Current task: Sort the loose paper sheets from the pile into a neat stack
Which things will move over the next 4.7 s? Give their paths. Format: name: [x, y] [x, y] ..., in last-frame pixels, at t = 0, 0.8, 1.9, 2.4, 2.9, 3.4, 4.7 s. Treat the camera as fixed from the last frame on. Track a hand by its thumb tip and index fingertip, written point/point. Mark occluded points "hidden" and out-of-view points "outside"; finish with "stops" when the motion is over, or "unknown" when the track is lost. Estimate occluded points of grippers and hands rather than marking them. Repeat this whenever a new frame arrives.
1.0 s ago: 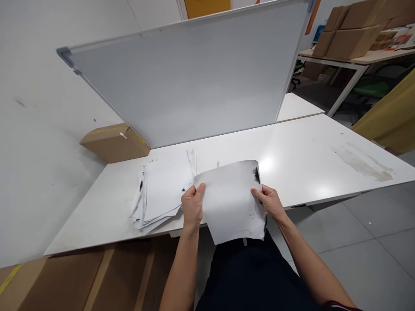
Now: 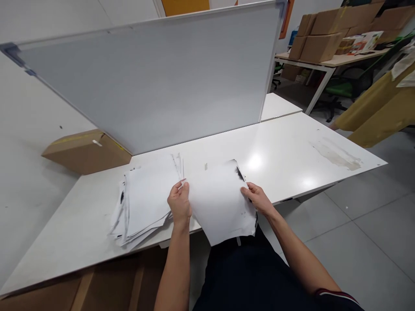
white paper sheets with black-stained edge: [219, 201] [224, 191] [192, 230] [194, 228] [214, 216] [250, 194] [251, 195]
small cream stapler: hidden hidden [227, 174] [223, 167] [218, 165] stops
left hand: [188, 182]/[185, 181] [191, 173]/[191, 178] [141, 211]/[144, 218] [154, 207]/[156, 212] [172, 194]/[176, 203] [224, 183]/[224, 186] [214, 183]/[220, 171]
right hand: [243, 188]/[241, 191] [245, 183]/[248, 187] [231, 172]/[226, 173] [221, 169]/[223, 162] [225, 176]/[227, 179] [259, 173]/[265, 178] [257, 166]/[264, 169]

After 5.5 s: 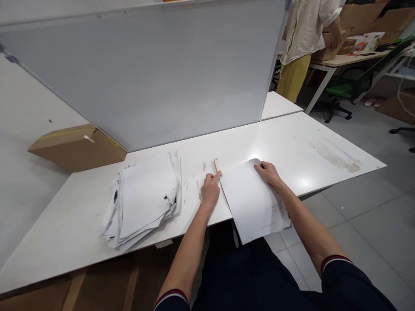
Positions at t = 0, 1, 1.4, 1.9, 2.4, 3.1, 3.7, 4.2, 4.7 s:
white paper sheets with black-stained edge: [252, 199] [283, 169] [295, 171] stops
plain white paper sheets: [147, 194] [147, 194] [147, 194] [147, 194] [149, 193] [156, 186] [161, 188] [160, 192] [147, 195]
left hand: [212, 184]/[220, 173] [212, 195]/[215, 184] [170, 204]/[167, 203] [175, 202]/[176, 193] [175, 217]/[171, 201] [155, 212]/[160, 204] [171, 213]/[170, 206] [143, 218]/[129, 220] [126, 223]/[120, 231]
right hand: [256, 166]/[262, 171] [289, 134]/[298, 128] [227, 182]/[225, 181] [245, 169]/[246, 170] [175, 200]/[179, 203] [151, 203]/[158, 208] [171, 204]/[180, 206] [179, 198]/[182, 191] [170, 198]/[173, 185]

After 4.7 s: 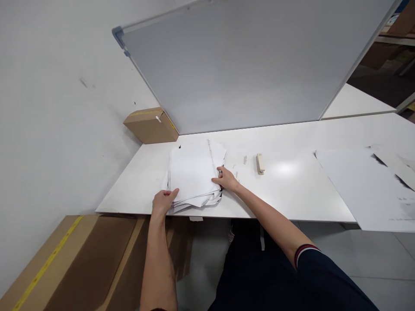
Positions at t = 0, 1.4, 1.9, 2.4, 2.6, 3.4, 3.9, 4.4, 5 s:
plain white paper sheets: [193, 173] [271, 184] [264, 191] [265, 192] [264, 191] [261, 182] [274, 187] [289, 195] [290, 172]
left hand: [177, 190]/[172, 195] [208, 189]/[204, 182] [208, 184]/[206, 187] [208, 182]/[206, 184] [213, 184]/[209, 181] [282, 205]/[279, 211] [312, 226]/[309, 221] [260, 183]/[253, 169] [251, 162]/[249, 156]
right hand: [213, 180]/[216, 169] [292, 196]/[297, 203] [291, 199]/[298, 207] [291, 200]/[293, 206] [291, 200]/[292, 206] [300, 197]/[298, 206] [308, 210]/[305, 210] [318, 204]/[330, 214] [349, 170]/[342, 173]

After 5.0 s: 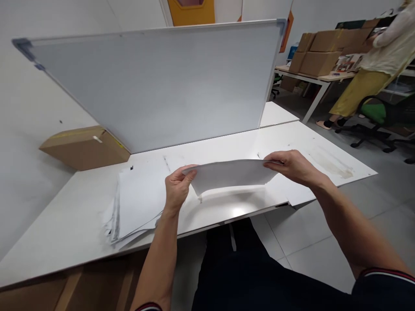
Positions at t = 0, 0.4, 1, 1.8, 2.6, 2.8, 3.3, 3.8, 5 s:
plain white paper sheets: [231, 175] [232, 182] [230, 178] [220, 200] [218, 201] [225, 204] [225, 208] [227, 210] [239, 202]
left hand: [197, 172]/[196, 166] [196, 176]/[198, 175] [185, 173]/[185, 173] [176, 183]/[175, 184] [173, 187]/[171, 187] [175, 187]/[173, 187] [180, 190]/[179, 188] [189, 188]/[189, 186] [208, 191]/[207, 197]
right hand: [265, 165]/[264, 168] [265, 170]/[263, 170] [269, 178]/[262, 179] [266, 163]/[268, 178] [255, 182]/[256, 188] [258, 185]/[261, 198] [260, 200]/[265, 210] [256, 212]/[271, 208] [258, 187]/[264, 193]

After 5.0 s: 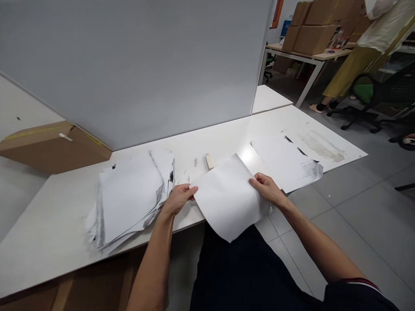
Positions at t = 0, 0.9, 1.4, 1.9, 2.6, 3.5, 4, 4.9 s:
plain white paper sheets: [231, 196] [230, 200] [241, 175] [228, 161] [249, 215] [250, 199] [249, 199] [258, 190]
left hand: [199, 188]/[198, 193] [206, 187]/[206, 190] [210, 181]/[205, 173] [198, 178]/[199, 176] [214, 197]/[211, 187] [214, 179]/[214, 174] [213, 180]/[211, 167] [227, 180]/[217, 167]
right hand: [251, 180]/[258, 185] [248, 188]/[254, 192] [270, 168]/[269, 173] [254, 165]/[255, 164] [257, 190]/[257, 192] [255, 178]/[257, 181] [255, 179]/[256, 181] [272, 174]/[278, 177]

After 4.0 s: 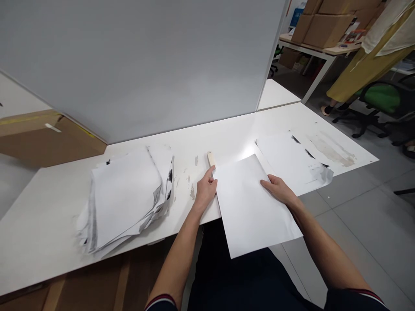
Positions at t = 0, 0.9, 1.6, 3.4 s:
plain white paper sheets: [254, 204] [266, 196] [300, 159] [276, 158]
left hand: [215, 181]/[214, 167] [231, 182]/[220, 167] [288, 190]/[290, 177] [155, 207]/[155, 201]
right hand: [261, 182]/[261, 184] [280, 177]/[286, 181] [313, 148]/[313, 146] [324, 151]/[335, 140]

